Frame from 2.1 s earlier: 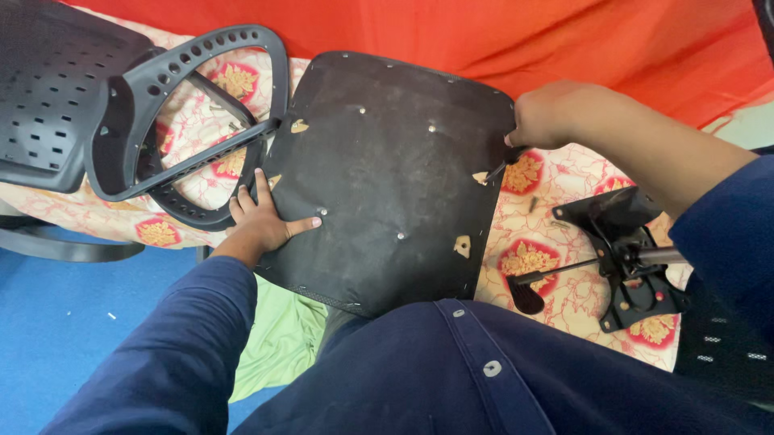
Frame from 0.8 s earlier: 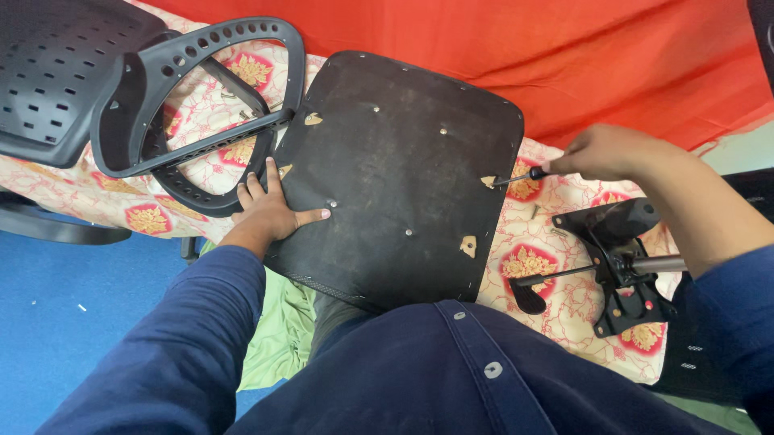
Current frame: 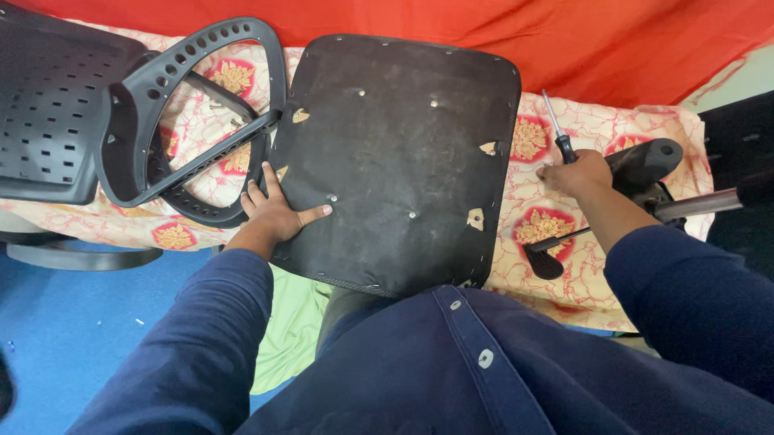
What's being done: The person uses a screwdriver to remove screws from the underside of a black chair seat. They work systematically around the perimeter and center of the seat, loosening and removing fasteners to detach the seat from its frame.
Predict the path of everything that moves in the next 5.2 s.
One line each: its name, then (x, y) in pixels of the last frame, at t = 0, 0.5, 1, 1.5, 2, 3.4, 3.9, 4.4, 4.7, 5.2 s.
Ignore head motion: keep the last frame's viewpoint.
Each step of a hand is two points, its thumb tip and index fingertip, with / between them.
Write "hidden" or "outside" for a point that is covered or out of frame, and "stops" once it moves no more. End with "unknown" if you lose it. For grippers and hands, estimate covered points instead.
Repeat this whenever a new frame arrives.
black-handled screwdriver: (561, 137) (554, 152) (567, 198) (522, 195) (521, 194) (575, 219) (540, 218) (531, 223) (537, 224) (530, 217)
small metal screw: (541, 176) (537, 183) (518, 216) (506, 208) (502, 211) (497, 237) (496, 235) (508, 254) (512, 257) (505, 255)
left hand: (332, 212)/(260, 162) (343, 226)/(273, 170) (416, 200)/(408, 171) (473, 230)/(497, 200) (465, 243)/(508, 215) (499, 238)/(496, 236) (496, 236)/(496, 228) (502, 239)/(499, 231) (504, 242)/(500, 231) (507, 247)/(499, 240)
right hand: (543, 174)/(562, 178) (538, 183)/(554, 186) (524, 219)/(542, 218) (501, 215)/(518, 218) (505, 226)/(517, 219) (592, 211)/(595, 204) (546, 210)/(557, 199) (522, 217)/(544, 201) (558, 173)/(519, 189) (567, 166)/(533, 181)

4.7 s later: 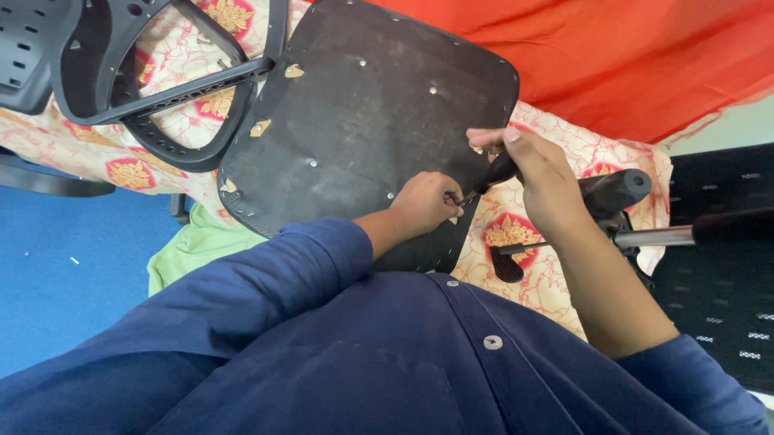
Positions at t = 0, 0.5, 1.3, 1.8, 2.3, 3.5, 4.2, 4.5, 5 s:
black-handled screwdriver: (489, 180) (484, 177) (487, 183) (480, 197) (485, 182) (492, 187) (490, 174) stops
left hand: (458, 213)/(456, 203) (459, 218)/(453, 211) (457, 220)/(459, 212) (458, 221)/(454, 213) (450, 216)/(464, 200) (444, 227)/(463, 195) (444, 237)/(465, 199) stops
right hand: (517, 130)/(480, 144) (528, 131)/(494, 142) (535, 141)/(496, 150) (483, 165)/(497, 174) (522, 149)/(496, 156) (503, 161)/(512, 162) (513, 135)/(513, 139) (529, 129)/(522, 133) (507, 128)/(520, 143)

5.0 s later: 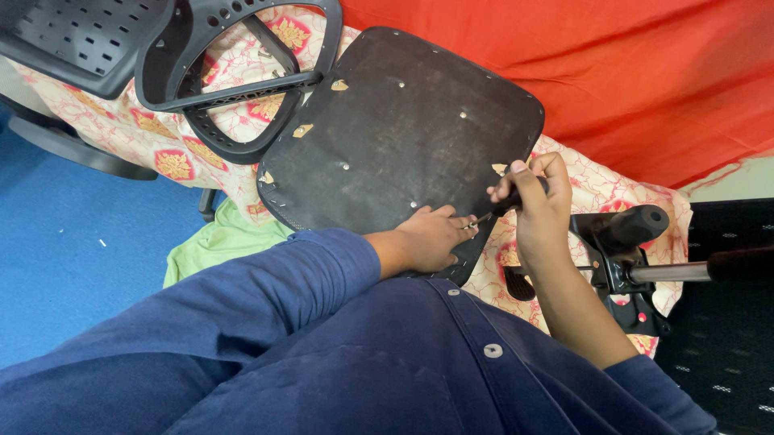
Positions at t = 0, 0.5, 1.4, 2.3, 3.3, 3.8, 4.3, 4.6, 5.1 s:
black-handled screwdriver: (503, 205) (502, 204) (503, 208) (499, 192) (526, 197) (527, 195) (524, 199) (528, 191) (520, 194)
small metal screw: (469, 225) (469, 225) (473, 226) (469, 211) (481, 209) stops
left hand: (451, 265)/(475, 230) (449, 264)/(474, 230) (349, 179)/(332, 141) (346, 190)/(308, 136) (338, 176)/(305, 126) (336, 168)/(307, 127) (344, 183)/(308, 133) stops
right hand: (517, 164)/(529, 178) (514, 166)/(527, 175) (510, 170)/(521, 178) (538, 168)/(510, 165) (571, 169)/(569, 177) (577, 174)/(554, 165) (558, 168)/(562, 180) (584, 171)/(557, 170) (549, 158)/(553, 173)

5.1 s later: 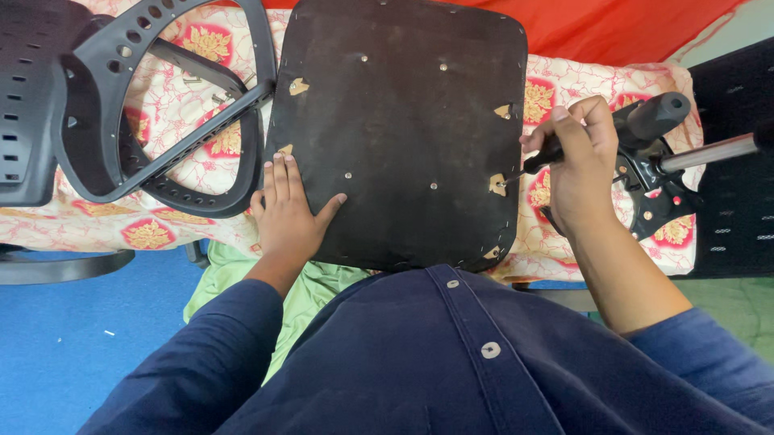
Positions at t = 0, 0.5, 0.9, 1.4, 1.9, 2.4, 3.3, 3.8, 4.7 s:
black-handled screwdriver: (538, 161) (542, 160) (542, 155) (539, 165) (536, 162) (537, 157) (533, 180) (531, 186) (536, 192)
small metal screw: (499, 184) (500, 181) (498, 181) (497, 183) (498, 181) (498, 184) (508, 205) (502, 204) (506, 215)
left hand: (342, 198)/(285, 157) (341, 196)/(285, 156) (341, 196)/(284, 156) (341, 197)/(285, 157) (341, 197)/(285, 157) (340, 199)/(285, 158) (341, 205)/(291, 165) (305, 225)/(278, 207) (280, 227)/(268, 220)
right hand: (561, 112)/(570, 126) (579, 119)/(581, 124) (597, 118)/(565, 120) (573, 111)/(574, 129) (559, 122)/(576, 129) (583, 125)/(548, 117) (552, 144)/(536, 145) (548, 138)/(543, 148) (549, 144)/(532, 159)

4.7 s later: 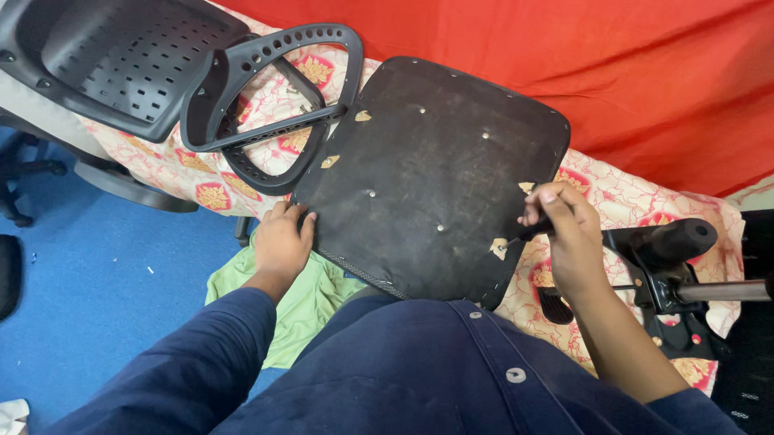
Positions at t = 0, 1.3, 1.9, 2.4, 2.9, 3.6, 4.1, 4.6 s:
left hand: (312, 216)/(304, 208) (302, 209)/(294, 216) (306, 206)/(296, 216) (366, 240)/(327, 172) stops
right hand: (547, 193)/(532, 204) (561, 198)/(571, 210) (557, 202)/(556, 206) (566, 201)/(537, 192) (551, 198)/(549, 208) (570, 200)/(562, 206) (574, 199)/(555, 205) (572, 194)/(536, 189)

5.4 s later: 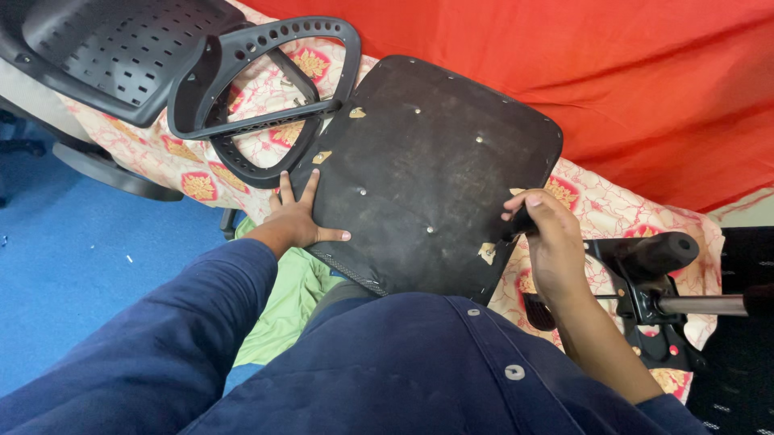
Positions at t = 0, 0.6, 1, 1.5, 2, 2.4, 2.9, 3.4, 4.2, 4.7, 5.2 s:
black-handled screwdriver: (514, 227) (526, 227) (531, 233) (525, 226) (518, 230) (520, 240) (526, 229) (532, 227) (527, 229) (533, 227) (551, 247)
small metal screw: (489, 251) (491, 248) (494, 242) (492, 240) (489, 245) (489, 250) (495, 245) (495, 243) (494, 243) (498, 236) (513, 251)
left hand: (349, 242)/(314, 170) (349, 242)/(313, 171) (350, 240)/(313, 171) (353, 240)/(316, 171) (352, 241)/(317, 171) (352, 243)/(317, 172) (352, 241)/(316, 172) (354, 239)/(317, 171) (355, 239)/(318, 172) (358, 238)/(321, 168) (387, 240)/(360, 179)
right hand: (535, 199)/(512, 209) (576, 198)/(538, 194) (564, 203)/(575, 211) (560, 207)/(540, 207) (558, 202)/(529, 201) (538, 211)/(546, 219) (556, 206)/(538, 207) (577, 206)/(550, 197) (559, 207)/(539, 207) (571, 200)/(553, 198) (583, 218)/(583, 228)

